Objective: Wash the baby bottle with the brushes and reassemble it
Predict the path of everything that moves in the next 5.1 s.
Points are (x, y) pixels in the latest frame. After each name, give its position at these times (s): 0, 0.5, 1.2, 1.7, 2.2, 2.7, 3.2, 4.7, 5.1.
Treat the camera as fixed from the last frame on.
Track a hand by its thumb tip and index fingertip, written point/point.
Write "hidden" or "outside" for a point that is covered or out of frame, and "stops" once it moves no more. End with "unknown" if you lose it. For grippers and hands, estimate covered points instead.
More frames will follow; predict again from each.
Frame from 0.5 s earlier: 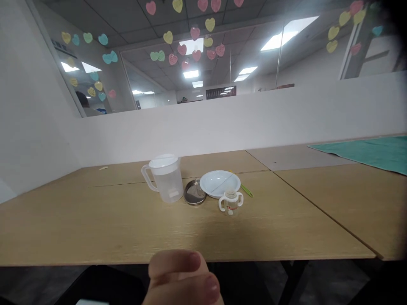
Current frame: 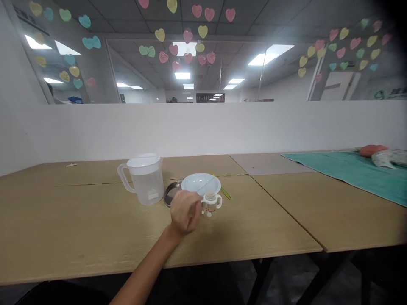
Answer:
baby bottle with white handles: (211, 204) (207, 203) (205, 205) (206, 207) (207, 206) (205, 207) (202, 206) (206, 206) (207, 207)
white screw collar ring: hidden (241, 168) (207, 192) (208, 197) (208, 195) (205, 197) (201, 195) (207, 194) (207, 195)
left hand: (197, 203)/(202, 200) (211, 202)/(205, 183) (212, 209)/(204, 185) (212, 209)/(205, 184) (212, 209)/(205, 185) (208, 209)/(201, 187) (205, 208)/(198, 184) (181, 183)/(184, 175) unknown

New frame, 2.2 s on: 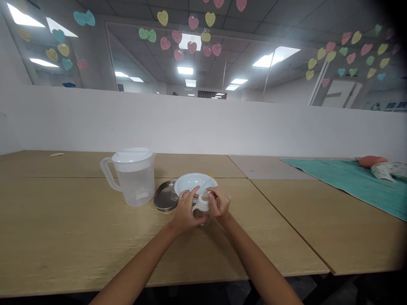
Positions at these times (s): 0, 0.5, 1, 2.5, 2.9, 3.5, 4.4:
clear silicone nipple: (205, 196) (199, 197) (195, 195) (202, 194) (202, 194) (202, 193) hidden
left hand: (206, 216)/(200, 189) (201, 216)/(196, 190) (198, 215)/(192, 187) (173, 184)/(178, 175) unknown
right hand: (210, 196)/(205, 193) (203, 194)/(199, 195) (198, 204)/(195, 188) (197, 203)/(200, 196) (197, 203)/(199, 196) (202, 198)/(201, 176) (198, 196)/(202, 188)

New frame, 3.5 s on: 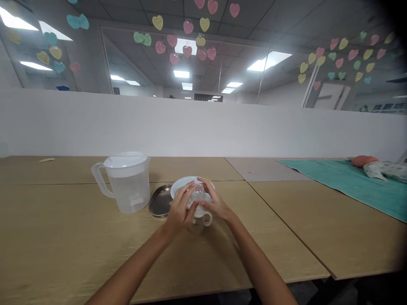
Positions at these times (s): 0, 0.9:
left hand: (196, 203)/(197, 186) (199, 210)/(198, 195)
right hand: (198, 203)/(197, 180) (195, 201)/(198, 192)

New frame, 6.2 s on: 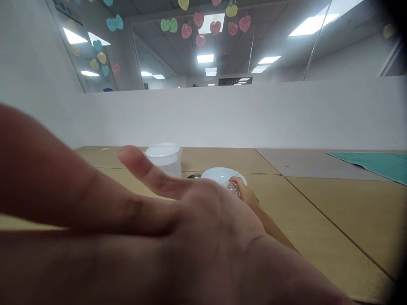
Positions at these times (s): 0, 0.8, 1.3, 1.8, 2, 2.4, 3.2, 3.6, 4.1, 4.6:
clear dome bottle cap: (233, 188) (232, 189) (231, 189) (232, 190) (232, 191) (234, 191) (232, 189) (250, 173) (244, 178) (238, 180)
right hand: (228, 191)/(228, 180) (227, 190)/(227, 179) (225, 190)/(225, 180) (229, 191)/(225, 181) (227, 194)/(227, 179) (226, 194)/(228, 180) (227, 194)/(227, 181) (250, 174)/(254, 163) (242, 182)/(248, 165) (234, 185)/(239, 169)

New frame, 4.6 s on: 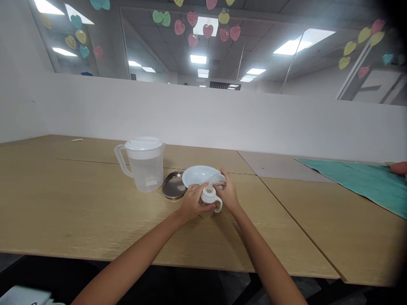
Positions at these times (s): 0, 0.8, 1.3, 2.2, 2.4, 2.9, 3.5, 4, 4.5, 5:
white screw collar ring: (209, 194) (209, 193) (206, 192) (211, 189) (210, 188) (229, 174) (228, 175) (216, 182) stops
clear silicone nipple: (210, 188) (209, 187) (206, 185) (212, 184) (212, 183) (238, 173) (233, 174) (217, 176) (217, 176) (212, 180)
left hand: (215, 207)/(209, 185) (213, 204)/(208, 179) (214, 204)/(204, 177) (214, 203)/(205, 178) (215, 204)/(205, 178) (217, 205)/(206, 178) (217, 204)/(206, 178) (217, 205)/(207, 179) (211, 183)/(210, 172) (216, 184)/(218, 178)
right hand: (214, 184)/(220, 169) (205, 198)/(206, 187) (214, 192)/(211, 179) (206, 198)/(205, 184) (208, 195)/(205, 184) (227, 182)/(230, 167) (223, 178)/(229, 169) (211, 185)/(214, 174) (218, 182)/(216, 173) (217, 186)/(214, 175)

